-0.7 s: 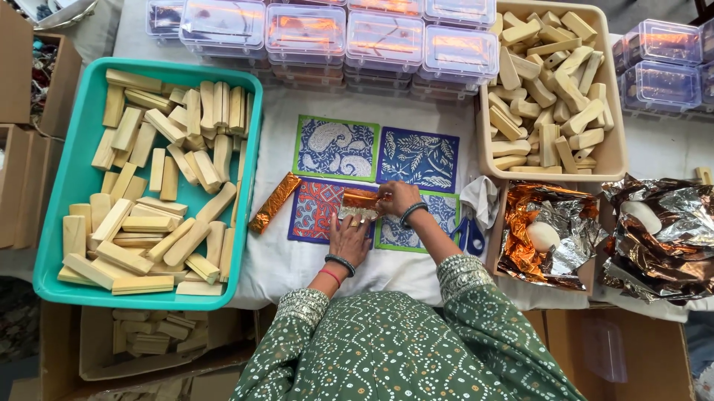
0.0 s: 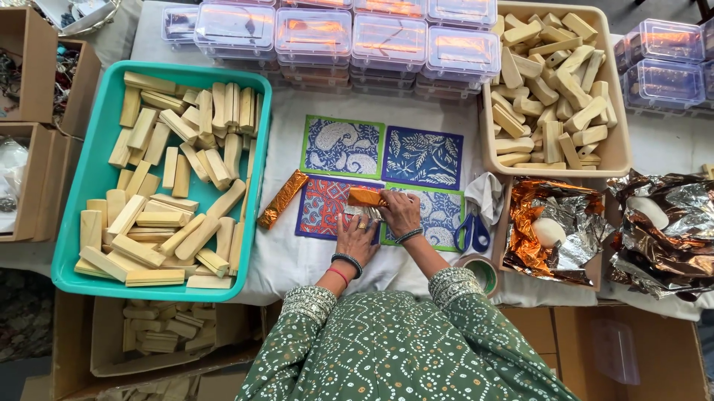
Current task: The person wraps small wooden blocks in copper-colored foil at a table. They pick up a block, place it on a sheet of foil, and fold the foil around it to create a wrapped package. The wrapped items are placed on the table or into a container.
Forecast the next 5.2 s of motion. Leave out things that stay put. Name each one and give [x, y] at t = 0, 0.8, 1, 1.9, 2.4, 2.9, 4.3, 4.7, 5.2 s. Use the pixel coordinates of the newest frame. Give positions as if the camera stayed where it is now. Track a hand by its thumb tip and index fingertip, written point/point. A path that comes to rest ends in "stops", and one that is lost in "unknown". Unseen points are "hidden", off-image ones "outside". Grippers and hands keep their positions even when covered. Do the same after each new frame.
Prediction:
left hand: [378, 245]/[375, 219] [363, 198]/[365, 205] [361, 202]/[364, 207] [361, 200]/[364, 203] [360, 193]/[362, 203] [364, 201]/[357, 200] [347, 198]/[334, 190] [379, 216]/[379, 215] [337, 187]/[335, 188]
right hand: [379, 207]/[381, 190] [380, 205]/[383, 194] [382, 202]/[383, 190] [378, 203]/[382, 190] [375, 210]/[379, 202] [381, 219]/[374, 205] [388, 214]/[388, 218] [390, 211]/[387, 215] [387, 221]/[387, 225]

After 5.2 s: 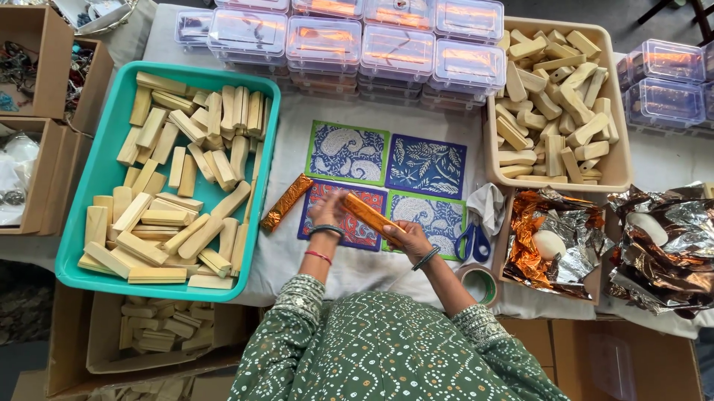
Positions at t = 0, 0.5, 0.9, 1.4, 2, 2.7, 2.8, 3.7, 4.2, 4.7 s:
copper foil wrapped package: [370, 215] [368, 217] [362, 210] [346, 205] [302, 205] [326, 205] [328, 206] [326, 223] [316, 223] [306, 215]
left hand: [338, 192]/[336, 193] [357, 214]/[350, 204] [348, 215]/[345, 207] [334, 216]/[327, 210] [290, 232]/[279, 232] [331, 230]/[324, 207] [334, 230]/[327, 206] [329, 232]/[324, 217] [304, 233]/[298, 229] [297, 245]/[285, 232]
right hand: [386, 227]/[386, 231] [386, 218]/[390, 223] [383, 200]/[382, 205] [353, 205]/[351, 206] [311, 207]/[314, 209] [333, 213]/[333, 214] [336, 214]/[335, 215] [338, 221]/[332, 201] [328, 213]/[329, 209] [313, 204]/[322, 193]

